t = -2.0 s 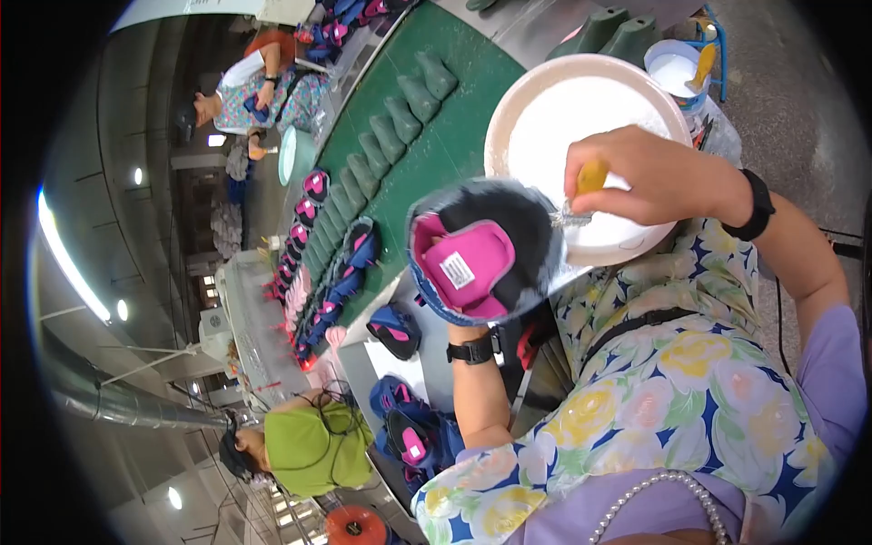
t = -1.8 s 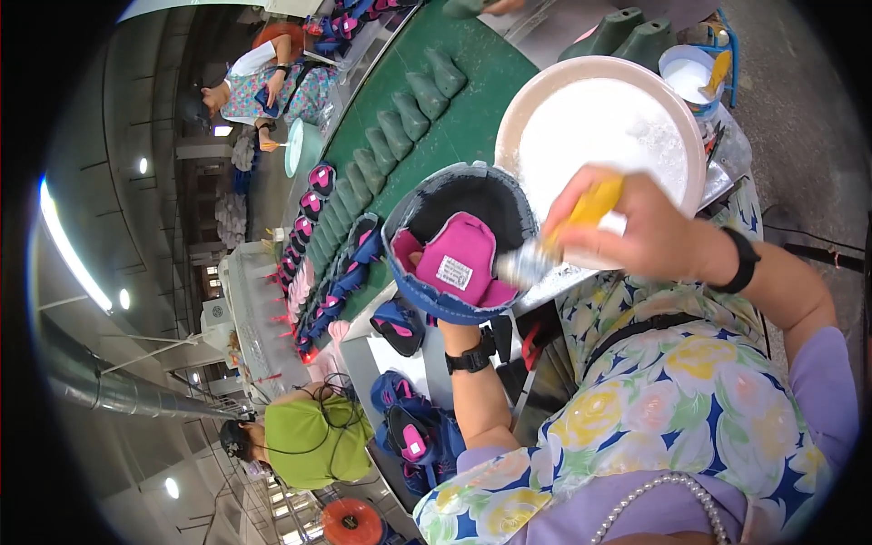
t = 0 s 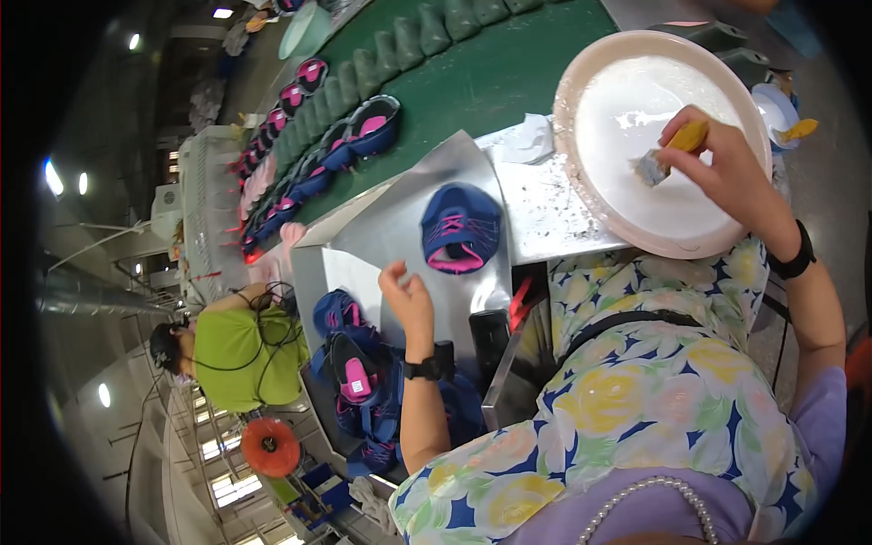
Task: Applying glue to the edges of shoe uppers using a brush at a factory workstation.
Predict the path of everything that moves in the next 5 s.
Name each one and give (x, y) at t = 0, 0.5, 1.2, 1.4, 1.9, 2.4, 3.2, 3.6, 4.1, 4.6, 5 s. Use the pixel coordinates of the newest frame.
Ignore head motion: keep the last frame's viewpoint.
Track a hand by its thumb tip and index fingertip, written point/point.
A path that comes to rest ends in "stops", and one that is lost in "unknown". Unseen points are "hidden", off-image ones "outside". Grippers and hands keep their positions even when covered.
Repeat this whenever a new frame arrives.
yellow-handled glue brush: (672, 151) (700, 97) (669, 107) (658, 126) (682, 115) (655, 95) (686, 137) (680, 174) (737, 141) (714, 132) (735, 159)
navy and pink shoe upper: (461, 229) (441, 193) (524, 131) (537, 127) (520, 188) (550, 178) (567, 183) (519, 150) (392, 104) (379, 113) (379, 113)
navy and pink shoe upper: hidden hidden hidden hidden hidden hidden hidden hidden hidden (429, 332) (467, 335)
left hand: (418, 277)/(403, 262) (401, 169)/(412, 144) (516, 151)/(480, 118) (513, 147)/(470, 113) (497, 165)/(505, 134) (526, 191)/(532, 157) (520, 168)/(495, 123) (495, 165)/(459, 129) (389, 128)/(382, 117) (392, 254)/(392, 238) (491, 379)/(497, 324)
right hand: (660, 156)/(666, 145) (691, 112)/(700, 101) (661, 92)/(670, 98) (652, 107)/(658, 111) (678, 144)/(678, 115) (640, 115)/(651, 106) (672, 158)/(679, 135) (675, 179)/(686, 167) (738, 132)/(738, 130) (736, 102)/(727, 106) (754, 132)/(744, 128)

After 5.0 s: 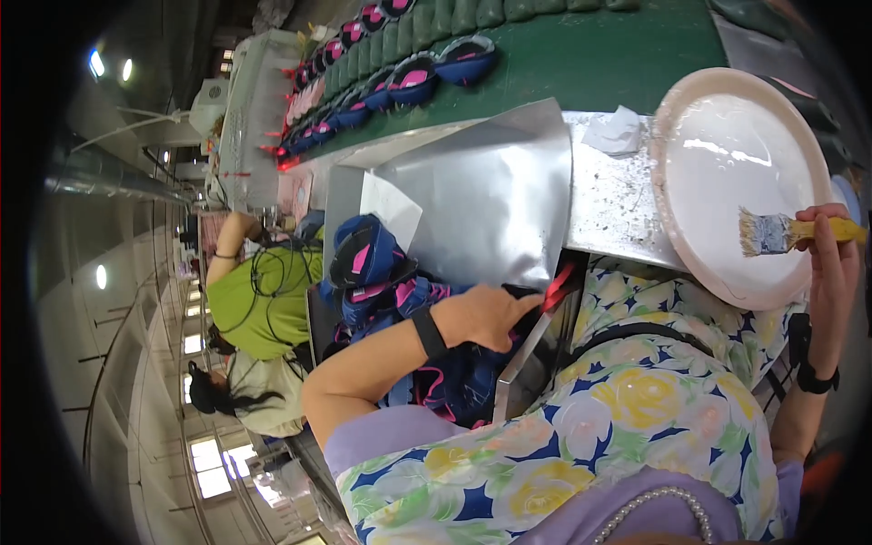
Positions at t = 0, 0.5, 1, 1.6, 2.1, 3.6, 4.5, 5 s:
yellow-handled glue brush: (797, 232) (800, 235) (735, 188) (795, 128) (774, 158) (780, 197) (814, 210) (800, 203)
navy and pink shoe upper: (493, 302) (513, 195) (559, 206) (632, 158) (661, 101) hidden (507, 52) (470, 61)
left hand: (505, 353)/(525, 301) (485, 247)/(492, 224) (546, 211)/(563, 185) (595, 133)/(594, 87) (605, 101)/(580, 58) unknown
right hand: (821, 217)/(813, 208) (817, 220)/(809, 214) (730, 200)/(737, 187) (793, 135)/(795, 128) (777, 137)/(776, 154) (768, 214)/(775, 196) (817, 207)/(816, 197) (808, 194)/(804, 191)

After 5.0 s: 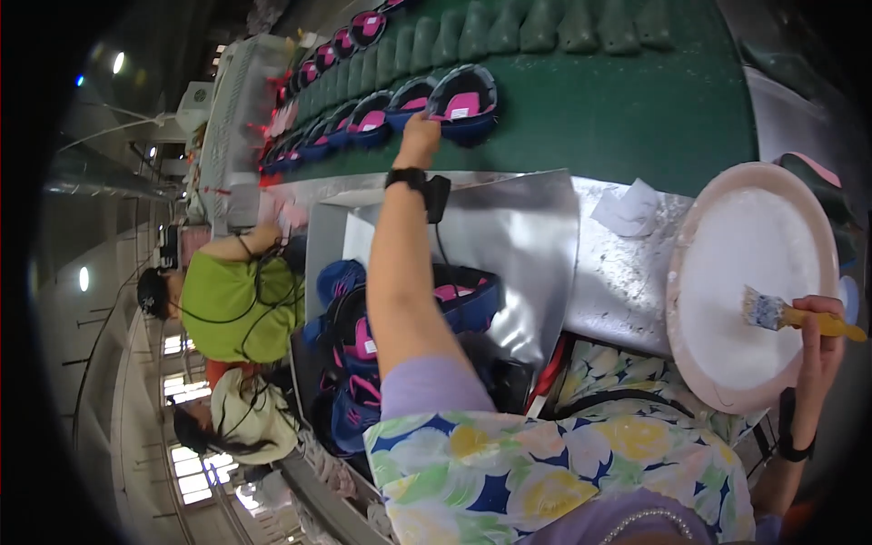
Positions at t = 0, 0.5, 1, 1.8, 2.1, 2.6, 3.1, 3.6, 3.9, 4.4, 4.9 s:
yellow-handled glue brush: (800, 317) (779, 323) (786, 343) (784, 302) (815, 300) (770, 307) (755, 413) (782, 344) (804, 329) (747, 391) (802, 325)
navy and pink shoe upper: (463, 105) (461, 123) stops
navy and pink shoe upper: (463, 298) (445, 289) (533, 268) (556, 273) (689, 320) (713, 273) hidden hidden hidden hidden (513, 111)
left hand: (443, 122)/(427, 115) (497, 326)/(493, 283) (504, 289)/(504, 288) (509, 226)/(514, 183) (651, 249)/(653, 188) (638, 243)/(611, 196) unknown
right hand: (810, 312)/(806, 304) (799, 324)/(795, 313) (789, 340)/(789, 333) (766, 311)/(776, 298) (806, 316)/(815, 291) (774, 303)/(773, 294) (737, 427)/(755, 426) (766, 361)/(778, 343) (788, 346)/(799, 330) (752, 394)/(761, 378) (805, 325)/(809, 318)

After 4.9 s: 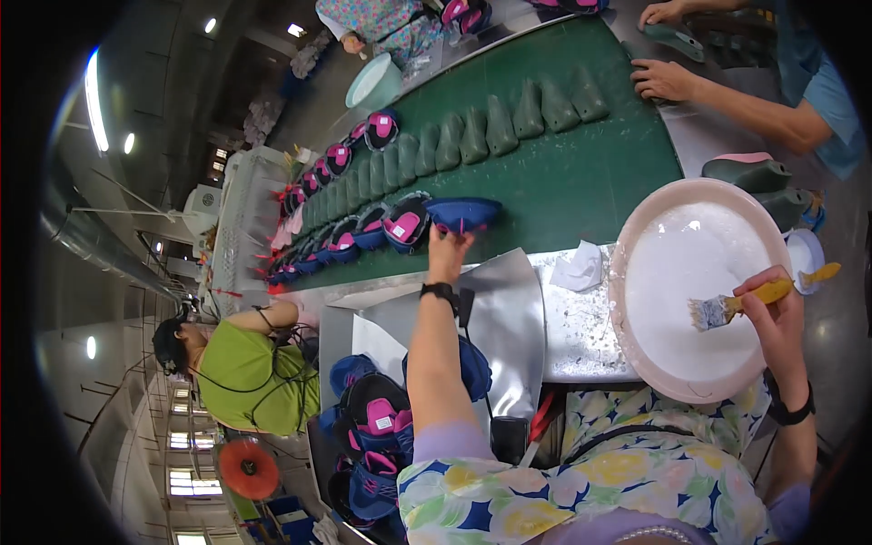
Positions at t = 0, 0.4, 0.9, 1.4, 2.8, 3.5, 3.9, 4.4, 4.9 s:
yellow-handled glue brush: (743, 301) (750, 298) (727, 327) (671, 313) (656, 341) (693, 353) (724, 309) (733, 339) (765, 290)
navy and pink shoe upper: (463, 368) (463, 368) (458, 377) (447, 352) (635, 324) (618, 349) (627, 363) (585, 307) (504, 242)
left hand: (454, 230)/(442, 219) (429, 324)/(424, 295) (450, 383)/(449, 346) (406, 315)/(412, 284) (606, 279)/(614, 250) (623, 335)/(638, 311) (579, 315)/(613, 293) (531, 292)/(557, 256) (476, 248)/(473, 238)
right hand: (746, 300)/(748, 291) (754, 291)/(753, 281) (727, 323)/(731, 312) (670, 329)/(676, 313) (675, 330)/(660, 317) (683, 364)/(695, 351) (713, 322)/(721, 310) (721, 362)/(729, 348) (767, 291)/(771, 284)

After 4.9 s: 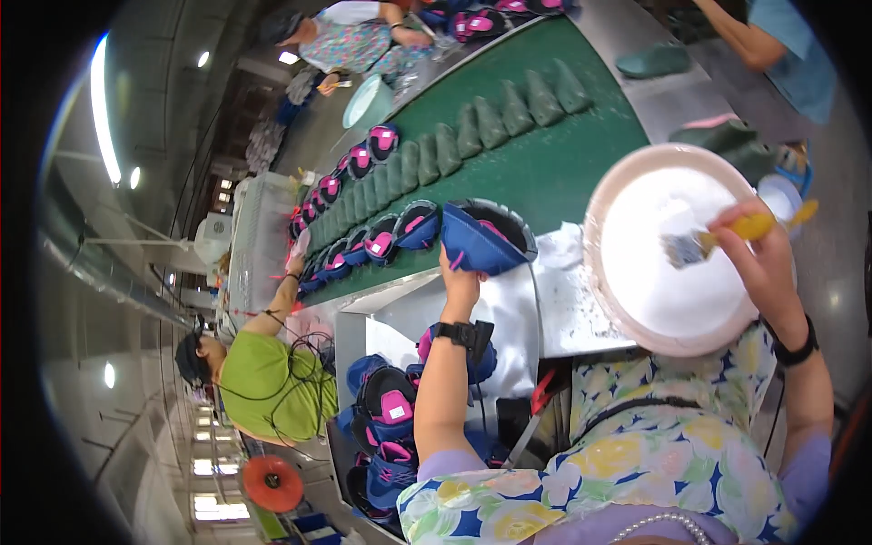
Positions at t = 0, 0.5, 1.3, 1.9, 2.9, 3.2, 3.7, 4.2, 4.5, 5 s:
yellow-handled glue brush: (719, 236) (733, 241) (655, 281) (686, 199) (717, 239) (666, 310) (708, 219) (695, 284) (740, 227) (738, 241)
navy and pink shoe upper: (488, 237) (446, 209) stops
navy and pink shoe upper: (466, 354) (466, 354) (510, 317) (589, 281) (583, 286) (611, 330) (635, 313) (576, 253) (519, 223) (478, 191)
left hand: (465, 246)/(462, 238) (426, 248)/(419, 237) (499, 322)/(513, 304) (521, 245)/(528, 220) (536, 247)/(560, 237) (590, 294)/(613, 288) (571, 277)/(581, 254) (553, 271)/(534, 242) (494, 243)/(485, 230) (457, 223)/(438, 205)
right hand: (722, 236)/(725, 229) (732, 237)/(731, 232) (651, 296)/(656, 282) (685, 212)/(688, 196) (710, 252)/(714, 235) (659, 314)/(665, 295) (695, 247)/(702, 235) (698, 286)/(700, 274) (738, 223)/(742, 215) (742, 238)/(743, 231)

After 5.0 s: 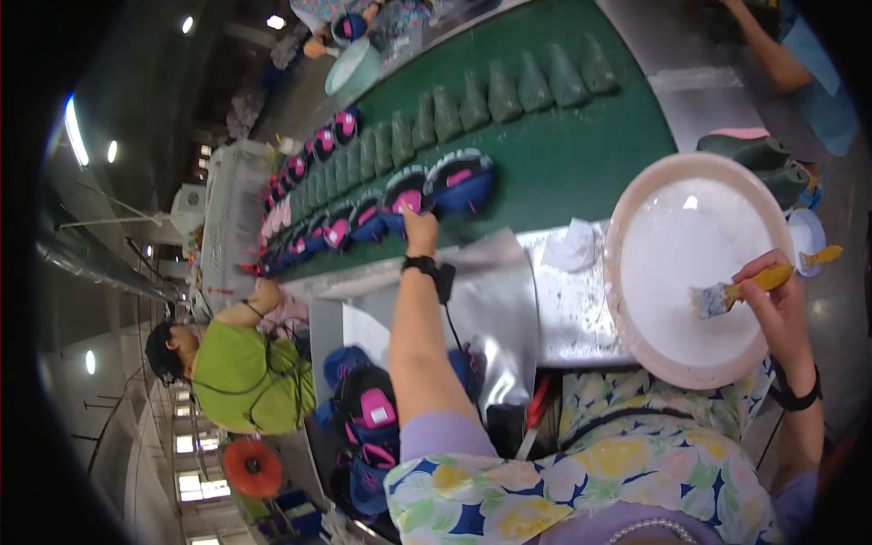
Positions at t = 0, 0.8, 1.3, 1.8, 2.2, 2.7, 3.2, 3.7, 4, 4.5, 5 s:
yellow-handled glue brush: (743, 287) (698, 289) (722, 295) (711, 290) (736, 266) (740, 238) (711, 266) (721, 350) (688, 336) (718, 282) (740, 295)
navy and pink shoe upper: (459, 183) (477, 204) stops
navy and pink shoe upper: (463, 372) (431, 310) (508, 340) (521, 331) (507, 313) (659, 304) (644, 272) (607, 341) (617, 342) (629, 344) (647, 337)
left hand: (434, 214)/(415, 193) (406, 304)/(408, 268) (475, 319)/(463, 298) (506, 360)/(506, 335) (463, 291)/(459, 263) (563, 261)/(554, 210) (549, 283)/(519, 242) (553, 275)/(584, 264) (584, 294)/(612, 288) (562, 293)/(572, 269) (576, 299)/(569, 249)
right hand: (748, 286)/(750, 278) (694, 292)/(700, 282) (714, 296)/(722, 287) (702, 296)/(708, 286) (725, 278)/(733, 265) (726, 252)/(736, 231) (714, 255)/(709, 258) (704, 377)/(722, 358) (678, 350)/(693, 335) (711, 281)/(718, 266) (728, 315)/(738, 295)

